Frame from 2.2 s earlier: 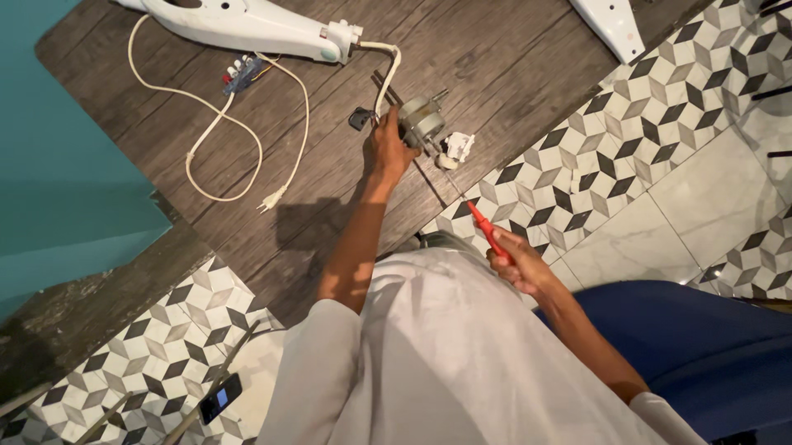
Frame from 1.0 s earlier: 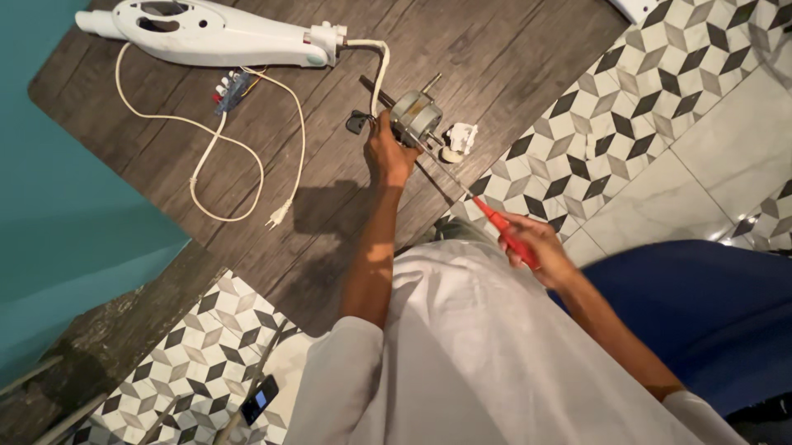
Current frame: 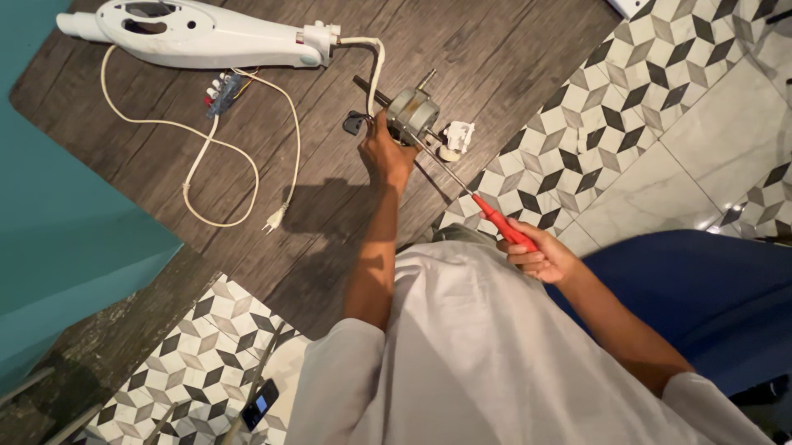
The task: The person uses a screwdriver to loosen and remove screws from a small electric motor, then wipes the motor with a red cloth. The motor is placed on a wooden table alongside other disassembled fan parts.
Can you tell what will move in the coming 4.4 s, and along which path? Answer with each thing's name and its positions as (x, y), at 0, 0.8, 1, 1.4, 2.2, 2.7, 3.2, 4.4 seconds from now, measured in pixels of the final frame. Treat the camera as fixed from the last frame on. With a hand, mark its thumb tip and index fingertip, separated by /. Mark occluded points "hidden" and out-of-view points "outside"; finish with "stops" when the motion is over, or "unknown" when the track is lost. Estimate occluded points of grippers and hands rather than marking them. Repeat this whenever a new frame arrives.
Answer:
red-handled screwdriver: (474, 197) (509, 199) (506, 194) (491, 187) (499, 176) (521, 159) (510, 161) (507, 186)
small gray electric motor: (411, 112) (414, 117) (424, 130) (421, 124) (426, 123) (426, 114) (420, 115) (425, 123)
left hand: (423, 142)/(392, 111) (427, 144)/(390, 109) (438, 150)/(414, 99) (438, 128)/(420, 93) (445, 125)/(425, 94) (442, 127)/(423, 86) (436, 130)/(412, 93) (444, 141)/(422, 95)
right hand: (514, 219)/(491, 214) (533, 235)/(534, 208) (523, 230)/(528, 205) (508, 226)/(512, 200) (524, 212)/(522, 183) (556, 191)/(549, 169) (544, 198)/(533, 191) (531, 218)/(536, 220)

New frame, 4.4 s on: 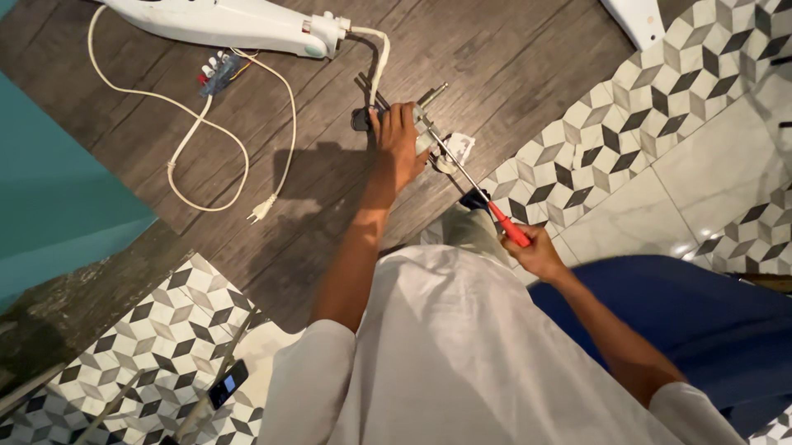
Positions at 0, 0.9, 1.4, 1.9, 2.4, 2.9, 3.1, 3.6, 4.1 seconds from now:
red-handled screwdriver: (486, 200) (475, 201) (479, 202) (482, 183) (504, 184) (522, 140) (504, 102) (480, 61) (485, 73)
small gray electric motor: (413, 130) (399, 134) (394, 131) (382, 124) (392, 120) (390, 129) (394, 137) (412, 163) (443, 183)
left hand: (430, 149)/(413, 101) (425, 146)/(406, 102) (423, 146)/(405, 100) (424, 141)/(398, 98) (429, 141)/(402, 96) (426, 141)/(398, 99) (426, 146)/(400, 109) (428, 169)/(398, 136) (439, 160)/(386, 148)
right hand: (507, 234)/(512, 236) (492, 239)/(494, 230) (498, 253)/(492, 245) (501, 213)/(501, 208) (532, 223)/(532, 210) (524, 183)/(537, 170) (514, 149)/(528, 128) (501, 100)/(507, 75) (507, 110)/(504, 82)

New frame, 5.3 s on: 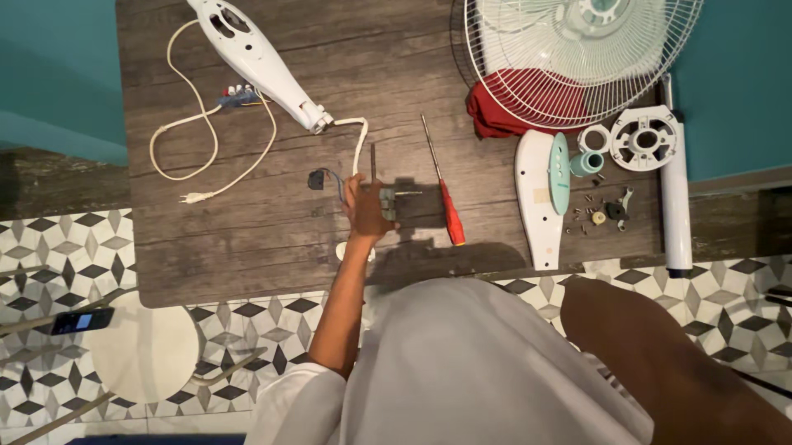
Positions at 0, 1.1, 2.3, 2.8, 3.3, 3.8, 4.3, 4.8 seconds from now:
red cloth: (517, 105) (517, 105) (502, 94) (471, 115) (411, 173) (407, 168) (407, 147) (404, 143)
left hand: (401, 226)/(382, 186) (429, 215)/(422, 183) (431, 135)/(426, 127) (413, 158)/(413, 153) (325, 173)/(323, 177) (299, 201)/(294, 199) (403, 175)/(403, 167) (400, 171)/(401, 163)
right hand: (542, 313)/(518, 276) (508, 177)/(505, 169) (517, 180)/(521, 166) (523, 125)/(535, 106) (456, 205)/(467, 176) (497, 195)/(500, 183) (421, 180)/(419, 176) (405, 159)/(406, 157)

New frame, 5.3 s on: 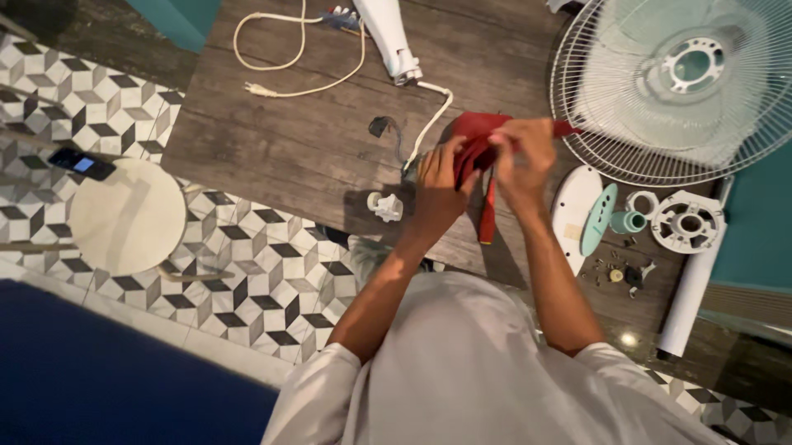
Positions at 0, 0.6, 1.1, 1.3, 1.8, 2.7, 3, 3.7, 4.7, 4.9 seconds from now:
red cloth: (485, 138) (513, 149) (498, 87) (508, 107) (488, 199) (474, 221) (476, 223) (488, 213) (501, 196) (501, 188)
left hand: (473, 174)/(464, 145) (420, 138)/(426, 110) (412, 35)/(427, 18) (435, 152)/(460, 140) (421, 265)/(441, 257) (432, 283)/(436, 267) (432, 284)/(437, 268) (421, 264)/(437, 256) (492, 195)/(481, 190) (506, 193)/(499, 183)
right hand: (500, 132)/(502, 133) (651, 70)/(642, 68) (678, 23)/(661, 37) (698, 136)/(685, 136) (509, 283)/(507, 277) (499, 179)/(509, 180) (530, 171)/(536, 167) (515, 273)/(504, 252) (492, 276)/(525, 238) (491, 257)/(523, 240)

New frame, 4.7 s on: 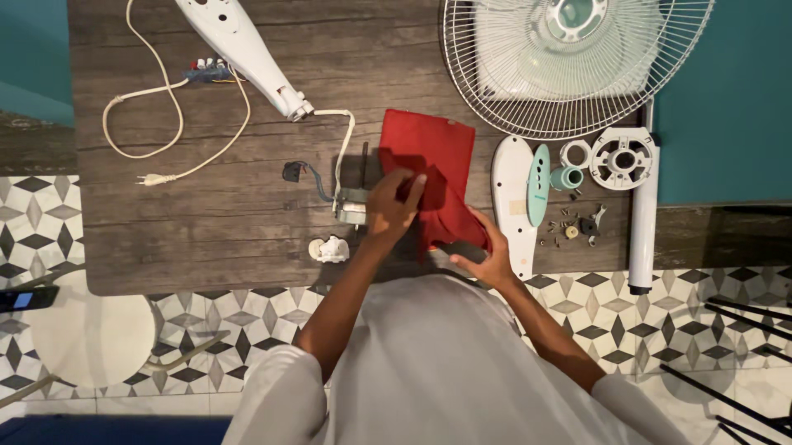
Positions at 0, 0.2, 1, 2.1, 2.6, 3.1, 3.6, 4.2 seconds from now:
red cloth: (433, 176) (428, 170) (437, 163) (418, 153) (420, 148) (417, 146) (420, 142) (422, 141)
left hand: (422, 179)/(411, 177) (433, 175)/(425, 166) (445, 160)/(443, 152) (374, 115)/(367, 110) (381, 135)/(386, 99) (382, 127)/(372, 93) (385, 134)/(376, 118) (379, 136)/(380, 111)
right hand: (450, 257)/(471, 209) (442, 240)/(467, 214) (430, 224)/(445, 210) (466, 123)/(466, 110) (456, 147)/(471, 129) (455, 147)/(469, 142) (452, 143)/(464, 144) (453, 148)/(464, 148)

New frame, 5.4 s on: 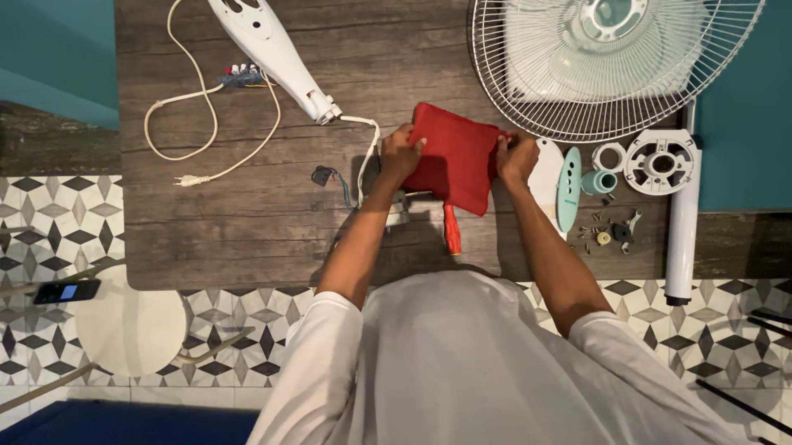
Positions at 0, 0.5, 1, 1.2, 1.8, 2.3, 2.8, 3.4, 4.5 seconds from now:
red cloth: (453, 157) (452, 159) (460, 149) (462, 154) (463, 156) (467, 153) (487, 117) (490, 76) (485, 113)
left hand: (423, 140)/(413, 129) (417, 136)/(410, 134) (417, 121)/(413, 121) (429, 124)/(418, 122) (418, 189)/(420, 134) (425, 161)/(424, 125) (445, 100)/(433, 43) (438, 53)/(416, 4) (428, 86)/(406, 40)
right hand: (500, 139)/(506, 137) (493, 135)/(498, 131) (522, 128)/(529, 128) (519, 134)/(529, 130) (481, 209)/(504, 185) (498, 198)/(515, 184) (538, 127)/(565, 99) (562, 79)/(587, 36) (558, 98)/(572, 82)

